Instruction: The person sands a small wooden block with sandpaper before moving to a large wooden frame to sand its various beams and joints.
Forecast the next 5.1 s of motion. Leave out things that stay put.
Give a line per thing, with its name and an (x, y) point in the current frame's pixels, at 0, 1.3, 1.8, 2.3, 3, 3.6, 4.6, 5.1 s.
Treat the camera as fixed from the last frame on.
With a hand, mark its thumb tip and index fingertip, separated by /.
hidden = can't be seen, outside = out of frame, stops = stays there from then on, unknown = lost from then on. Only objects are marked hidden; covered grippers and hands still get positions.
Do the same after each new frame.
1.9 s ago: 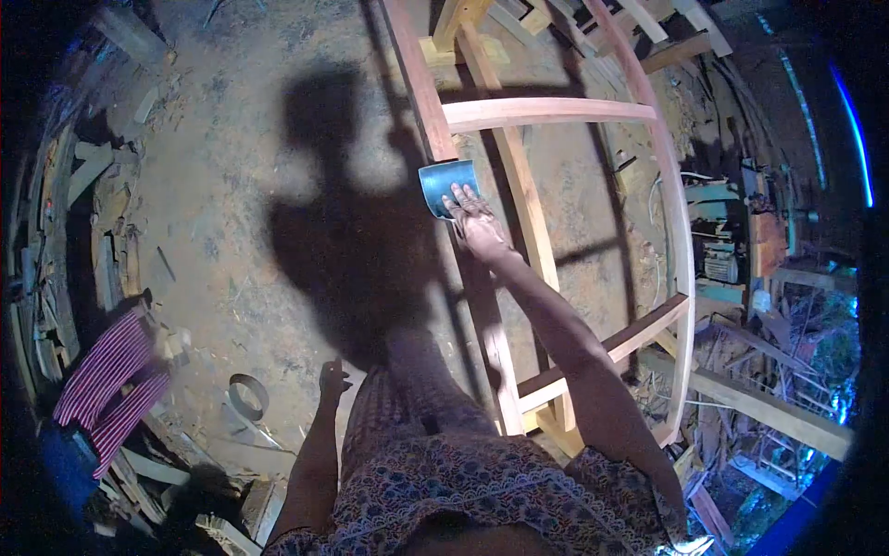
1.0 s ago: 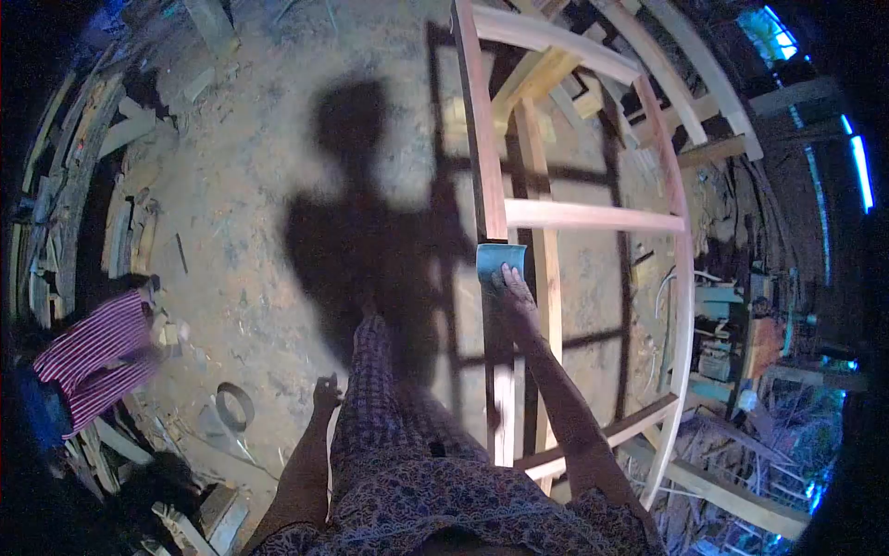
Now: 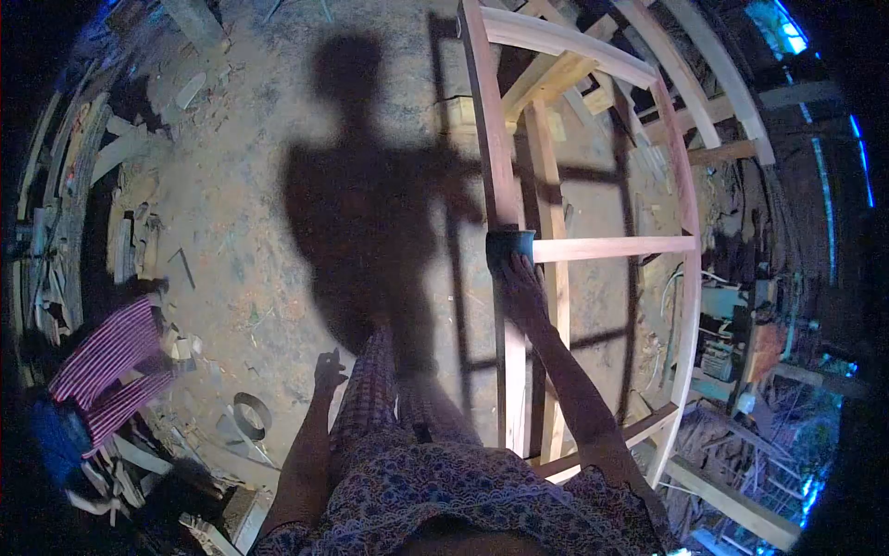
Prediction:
blue-green sandpaper sheet: (510, 252) (500, 152) (498, 156) (493, 139) (487, 70) (476, 14) (470, 13) (480, 14)
left hand: (340, 357)/(333, 353) (324, 297)/(315, 296) (330, 274)/(324, 269) (342, 219)/(335, 224) (331, 215)/(327, 223) (329, 175)/(325, 187) (413, 24)/(412, 36) outside
right hand: (502, 281)/(501, 256) (502, 184)/(495, 160) (503, 187)/(492, 164) (497, 163)/(488, 140) (483, 90)/(481, 72) (472, 33)/(472, 22) (466, 24)/(467, 12) (472, 26)/(475, 14)

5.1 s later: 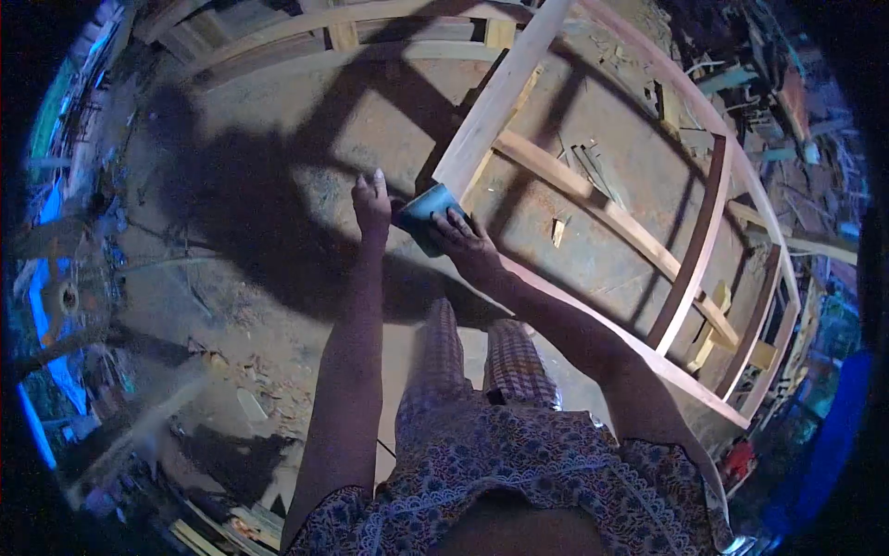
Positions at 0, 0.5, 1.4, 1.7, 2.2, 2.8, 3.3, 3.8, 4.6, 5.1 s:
blue-green sandpaper sheet: (431, 218) (447, 174) (493, 95) (554, 7) outside (497, 112) (648, 362) (659, 357) (703, 286) (712, 258)
left hand: (378, 171)/(365, 171) (388, 171)/(384, 177) (459, 143)/(455, 145) (465, 122)/(458, 125) (465, 126)/(453, 128) (463, 144)/(449, 137) (564, 193)/(558, 164) (637, 306)/(622, 291) (634, 301)/(618, 285) (619, 304)/(615, 292)
right hand: (450, 246)/(430, 229) (462, 195)/(447, 173) (516, 102)/(502, 87) (551, 27)/(546, 13) (559, 6)/outside (488, 137)/(489, 117) (625, 377)/(639, 360) (647, 375)/(656, 357) (692, 307)/(696, 289) (703, 277)/(707, 257)

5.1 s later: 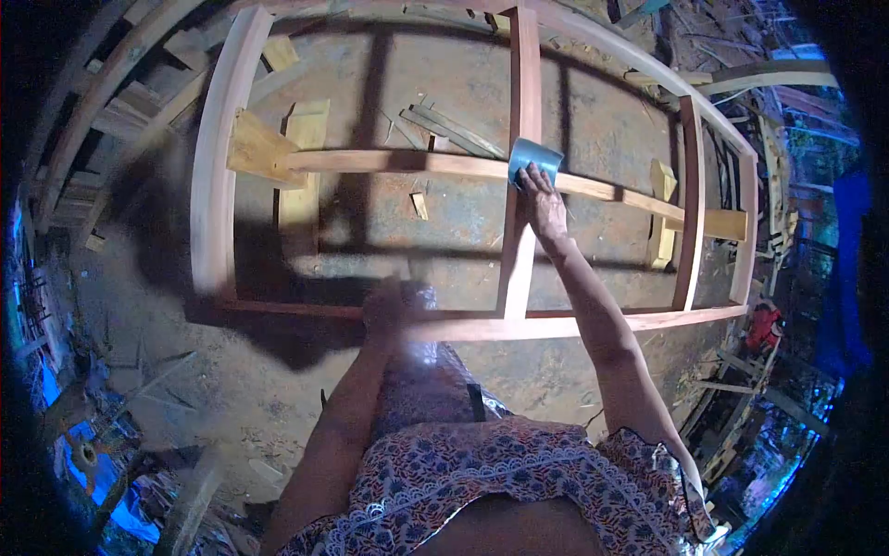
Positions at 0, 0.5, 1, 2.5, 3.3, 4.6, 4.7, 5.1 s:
blue-green sandpaper sheet: (535, 165) (531, 123) (533, 48) (659, 325) (687, 315) (707, 211) (705, 201) (700, 110)
left hand: (410, 290)/(400, 279) (408, 298)/(402, 281) (408, 259)/(398, 248) (623, 279)/(621, 253) (630, 298)/(621, 285) (604, 304)/(599, 286) stops
right hand: (534, 195)/(524, 169) (530, 152)/(523, 129) (531, 71)/(522, 50) (651, 351)/(656, 333) (678, 330)/(684, 315) (705, 229)/(703, 210) (704, 222)/(702, 203) (696, 121)/(691, 108)

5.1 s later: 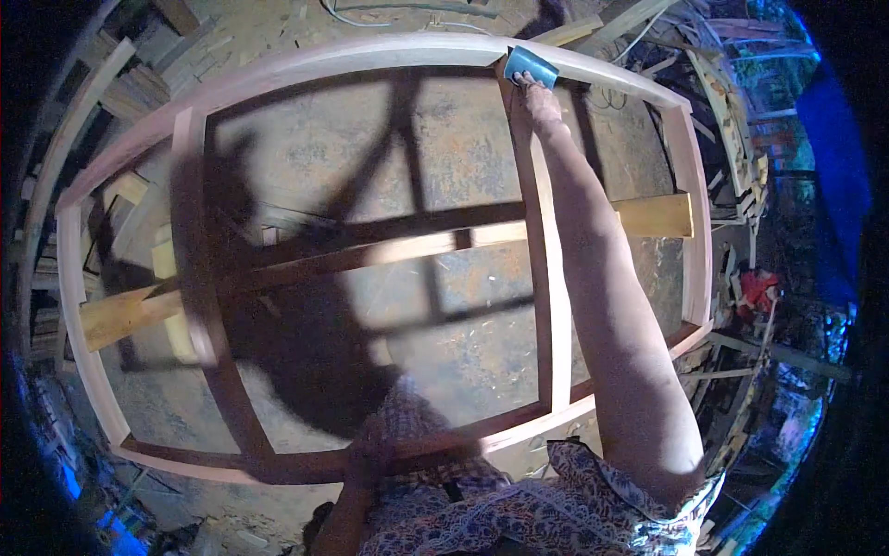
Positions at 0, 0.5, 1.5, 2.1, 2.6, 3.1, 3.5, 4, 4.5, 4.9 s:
blue-green sandpaper sheet: (531, 68) (565, 261) (633, 391) (695, 344) (715, 323) (718, 320) (717, 322) (716, 323) (708, 328) (709, 301)
left hand: (386, 441)/(375, 419) (385, 434)/(378, 414) (568, 397)/(554, 384) (566, 397)/(547, 383) (558, 395)/(536, 385) (690, 336)/(695, 317) (688, 336)/(685, 326) (693, 330)/(684, 326) stops
right hand: (527, 92)/(513, 72) (567, 290)/(554, 266) (625, 411)/(625, 400) (685, 356)/(688, 343) (706, 337)/(711, 323) (711, 332)/(715, 321) (709, 338)/(716, 325) (712, 340)/(715, 327) (709, 340)/(707, 334) (706, 316)/(704, 309)

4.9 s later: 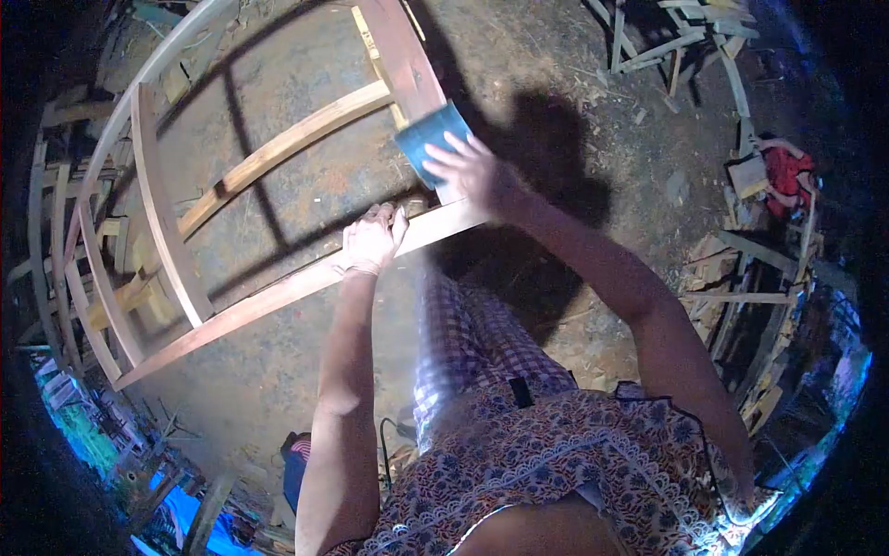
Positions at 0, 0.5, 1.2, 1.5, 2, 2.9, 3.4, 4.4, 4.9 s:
blue-green sandpaper sheet: (436, 143) (384, 36) (389, 56) (390, 24) outside outside (633, 153) (354, 39) (343, 36)
left hand: (400, 213)/(388, 213) (370, 235)/(365, 229) (376, 234)/(374, 223) (377, 124)/(358, 115) (370, 57)/(363, 76) (358, 68)/(347, 89) (355, 78)/(351, 101) (341, 76)/(333, 88) (348, 72)/(336, 87)
right hand: (443, 177)/(424, 164) (381, 74)/(362, 56) (393, 92)/(375, 78) (393, 62)/(372, 52) (385, 0)/outside outside (627, 158)/(625, 156) (381, 56)/(353, 50) (371, 51)/(343, 49)

